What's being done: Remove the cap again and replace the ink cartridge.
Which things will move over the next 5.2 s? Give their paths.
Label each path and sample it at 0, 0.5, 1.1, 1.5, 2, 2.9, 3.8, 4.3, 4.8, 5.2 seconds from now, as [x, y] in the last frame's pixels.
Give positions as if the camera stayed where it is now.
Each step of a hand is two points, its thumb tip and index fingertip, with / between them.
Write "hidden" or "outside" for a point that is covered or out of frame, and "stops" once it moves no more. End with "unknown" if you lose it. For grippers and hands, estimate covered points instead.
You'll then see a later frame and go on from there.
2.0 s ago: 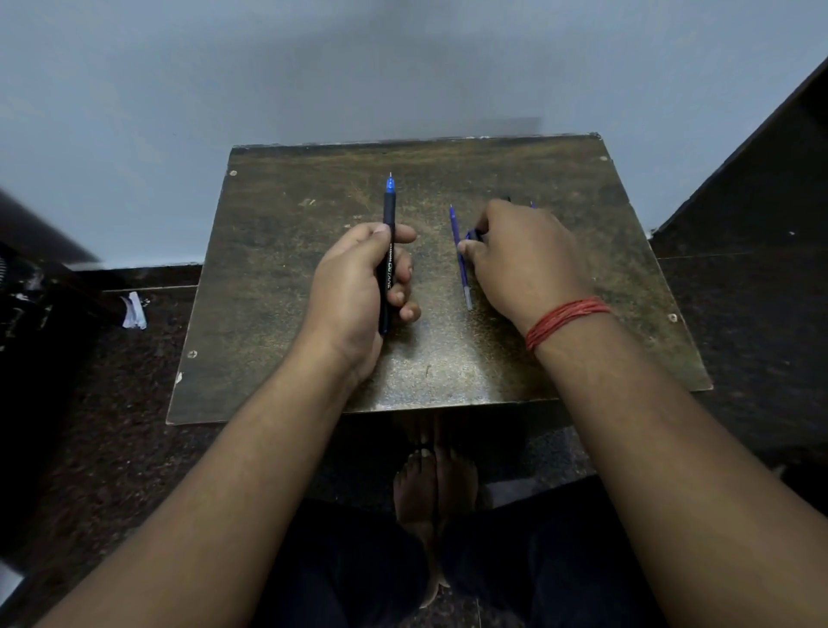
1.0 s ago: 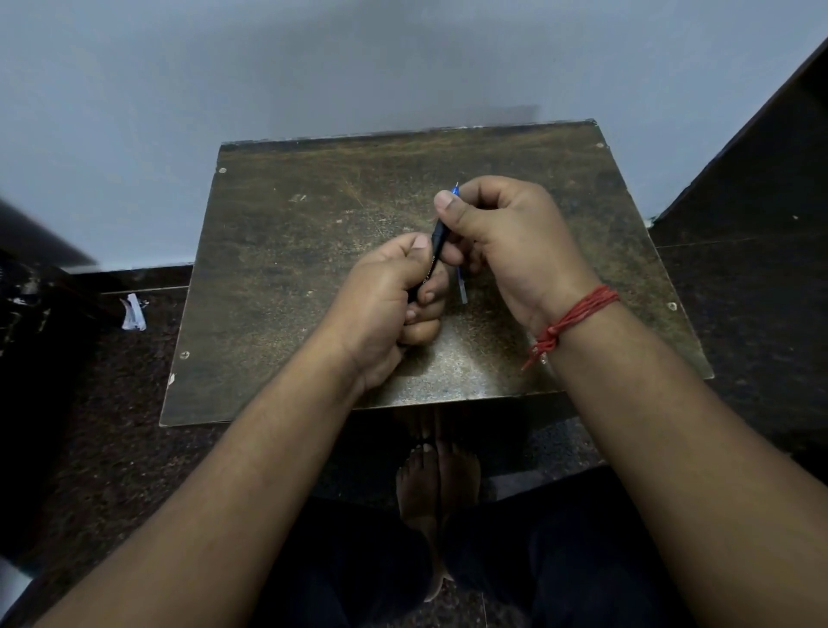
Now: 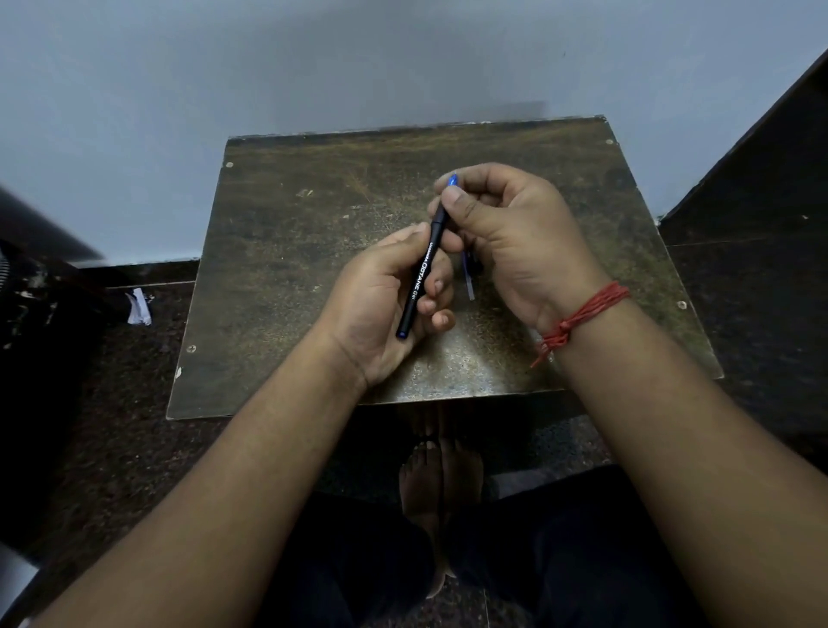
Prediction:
black pen grip with blue tip: [446, 201] [449, 204] [442, 201] [444, 200] [445, 201] [456, 196] [497, 209] [504, 210] [496, 228] [489, 245]
blue ink refill: hidden hidden hidden hidden hidden hidden [438, 210] [437, 207] [442, 209] [560, 151]
left hand: [430, 229]/[457, 245] [428, 225]/[455, 249] [424, 224]/[450, 246] [424, 227]/[452, 247] [426, 227]/[453, 244] [428, 233]/[459, 246] [421, 228]/[452, 231] [419, 226]/[450, 228] [425, 228]/[451, 236] [430, 226]/[461, 223]
right hand: [444, 198]/[441, 193] [439, 201]/[441, 197] [453, 204]/[441, 189] [452, 203]/[441, 189] [455, 203]/[445, 188] [458, 192]/[455, 185] [493, 207]/[498, 199] [489, 202]/[498, 194] [431, 198]/[438, 224] [577, 124]/[567, 143]

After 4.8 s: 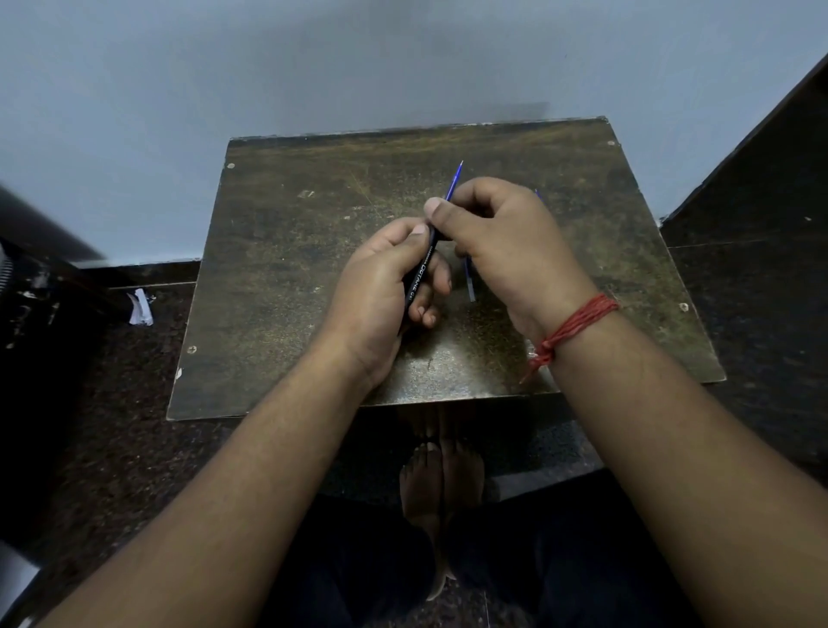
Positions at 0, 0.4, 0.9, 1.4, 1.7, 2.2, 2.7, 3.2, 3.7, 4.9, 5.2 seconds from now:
black pen barrel: [417, 280] [421, 275] [410, 272] [407, 272] [406, 272] [399, 264] [397, 261] [388, 260] [381, 264] [408, 266] [410, 268]
black pen grip with blue tip: [497, 229] [490, 246] stops
blue ink refill: [442, 210] [561, 152] [564, 197] [547, 214] [548, 218] [553, 232] [558, 246] [558, 246] [558, 246] hidden hidden
blue ink refill: [467, 268] [467, 268] [467, 268] [467, 268] [467, 268] [459, 235] [434, 213] [423, 213] [424, 201] [494, 164] [483, 166]
left hand: [426, 229]/[451, 237] [430, 227]/[462, 224] [415, 221]/[445, 222] [414, 222]/[437, 233] [413, 223]/[436, 234] [402, 215]/[423, 226] [402, 214]/[424, 223] [388, 211]/[411, 219] [381, 221]/[398, 226] [412, 232]/[428, 233] [414, 233]/[430, 235]
right hand: [431, 199]/[438, 225] [578, 125]/[568, 144] [563, 193]/[563, 191] [556, 204]/[559, 204] [557, 192]/[557, 194] [454, 199]/[473, 197] [454, 210]/[456, 218] [449, 218]/[450, 221] [429, 209]/[442, 221] [507, 149]/[503, 158] [492, 152]/[488, 160]

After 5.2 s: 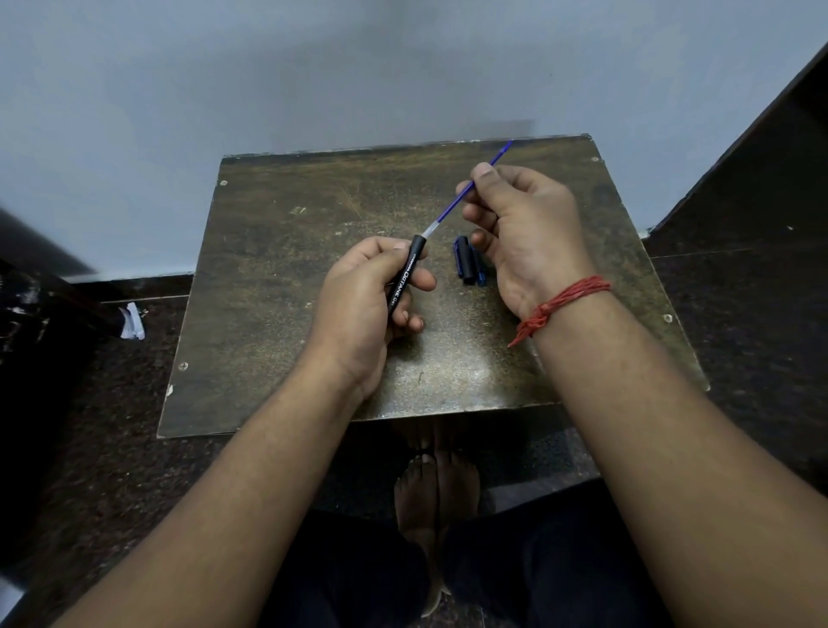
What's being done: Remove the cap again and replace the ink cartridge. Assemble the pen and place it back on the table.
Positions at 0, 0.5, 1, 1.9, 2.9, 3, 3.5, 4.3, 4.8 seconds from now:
black pen grip with blue tip: [480, 264] [480, 264] [480, 264] [474, 186] [468, 187] [462, 193] [430, 216] stops
blue ink refill: [466, 190] [425, 220] [420, 222] [427, 224] [441, 235] [439, 234] hidden hidden hidden
right hand: [478, 171]/[474, 179] [446, 168]/[436, 203] [487, 195]/[492, 204] [478, 179]/[473, 173] [473, 178]/[456, 175] [469, 185]/[451, 181] [432, 210]/[417, 212] [441, 198]/[433, 198] [435, 197]/[427, 202]

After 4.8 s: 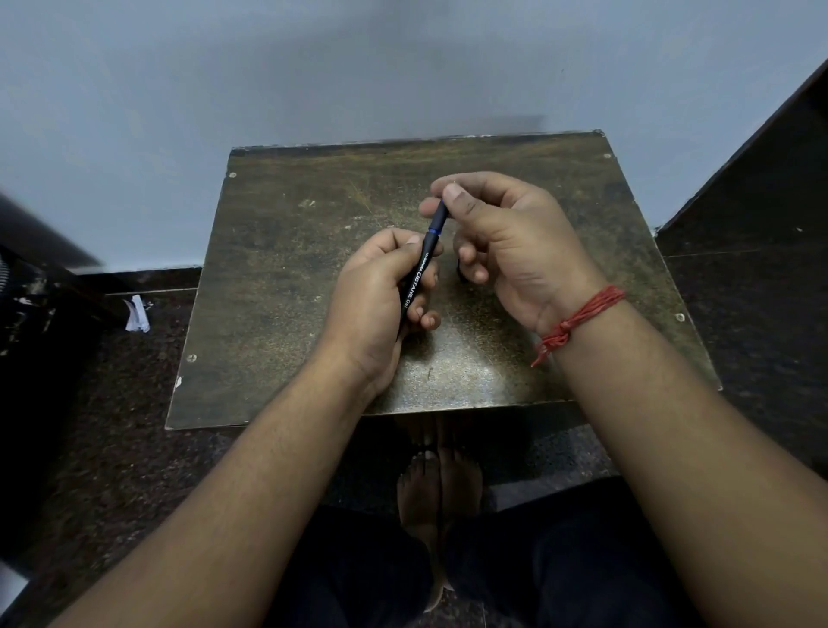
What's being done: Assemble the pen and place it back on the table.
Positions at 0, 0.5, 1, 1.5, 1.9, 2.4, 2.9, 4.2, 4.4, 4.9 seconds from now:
black pen barrel: [414, 284] [416, 283] [416, 283] [414, 284] [415, 286] [415, 286] [423, 289] [394, 282] [396, 284] [402, 285]
black pen grip with blue tip: [441, 212] [442, 213] [442, 214] [440, 211] [440, 214] [439, 215] [449, 211] [410, 209] [410, 209] [420, 210]
black pen cap with blue clip: [459, 260] [459, 260] [459, 260] [459, 260] [459, 260] [459, 260] [459, 260] [465, 252] [448, 251] [458, 225]
left hand: [418, 242]/[433, 249] [419, 243]/[434, 248] [420, 243]/[436, 248] [420, 242]/[435, 249] [421, 243]/[435, 251] [420, 244]/[434, 251] [434, 241]/[450, 254] [402, 239]/[418, 245] [404, 240]/[419, 246] [410, 238]/[426, 248]
right hand: [448, 191]/[439, 195] [455, 191]/[443, 190] [452, 194]/[441, 190] [453, 198]/[438, 197] [450, 186]/[443, 199] [451, 194]/[439, 198] [451, 200]/[448, 202] [450, 232]/[464, 224] [444, 239]/[455, 217] [452, 236]/[461, 230]

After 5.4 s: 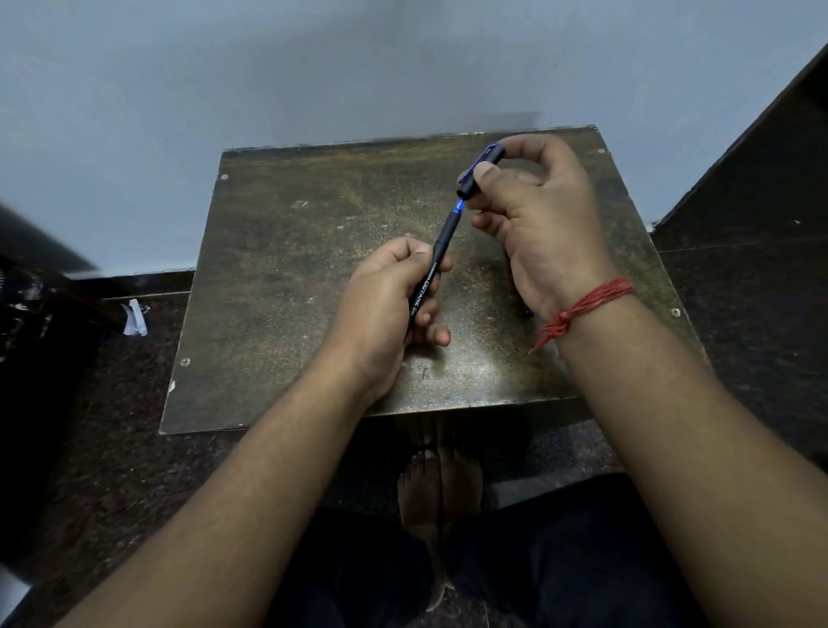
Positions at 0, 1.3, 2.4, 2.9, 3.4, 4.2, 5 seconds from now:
black pen barrel: [422, 290] [431, 272] hidden hidden hidden [390, 276] [390, 276]
black pen cap with blue clip: [480, 172] [442, 183] [476, 216] [474, 218] [378, 225] stops
blue ink refill: [540, 238] [540, 238] [540, 238] [540, 238] [540, 238] hidden [462, 236]
black capped pen: hidden hidden hidden [491, 218] [392, 219] [400, 266] [400, 266]
blue ink refill: [534, 219] [534, 219] [534, 219] [534, 219] [534, 219] hidden [461, 232]
left hand: [430, 249]/[447, 266] [423, 244]/[438, 259] [401, 244]/[396, 218] [399, 246]/[359, 195] [350, 233]/[308, 192] [374, 235]/[335, 194] [381, 239]/[342, 195]
right hand: [479, 172]/[495, 154] [427, 201]/[450, 192] [481, 216]/[493, 209] [479, 253]/[498, 215] [387, 260]/[396, 224] [466, 212]/[494, 196] [483, 254]/[478, 238]

